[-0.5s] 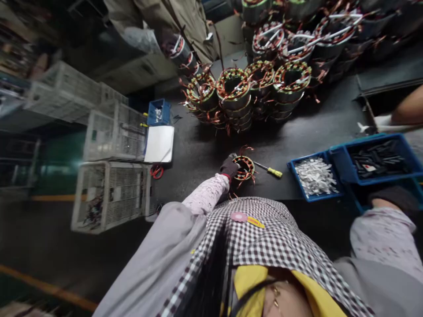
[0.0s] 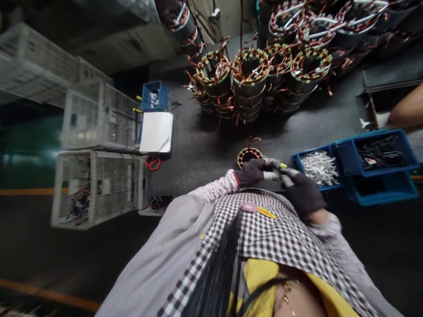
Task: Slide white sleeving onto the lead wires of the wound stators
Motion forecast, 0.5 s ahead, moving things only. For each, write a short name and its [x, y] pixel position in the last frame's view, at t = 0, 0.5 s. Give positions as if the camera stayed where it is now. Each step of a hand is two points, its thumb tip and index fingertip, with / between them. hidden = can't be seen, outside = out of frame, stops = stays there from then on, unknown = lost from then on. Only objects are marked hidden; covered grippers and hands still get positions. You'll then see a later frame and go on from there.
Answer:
yellow-handled screwdriver: [279, 165] [270, 161]
left hand: [276, 177]/[274, 171] [253, 158]/[250, 155]
right hand: [287, 176]/[281, 171] [266, 169]/[266, 169]

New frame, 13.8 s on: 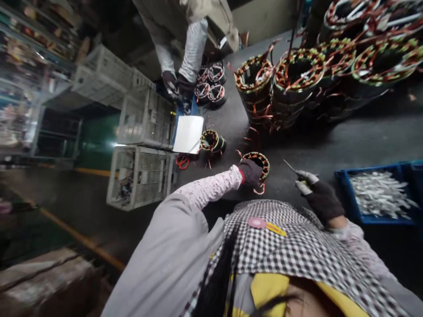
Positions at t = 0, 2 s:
wound stator with copper lead wires: [254, 167] [270, 172]
left hand: [257, 187]/[253, 176] [274, 188]/[263, 181]
right hand: [297, 182]/[292, 172] [295, 185]/[294, 186]

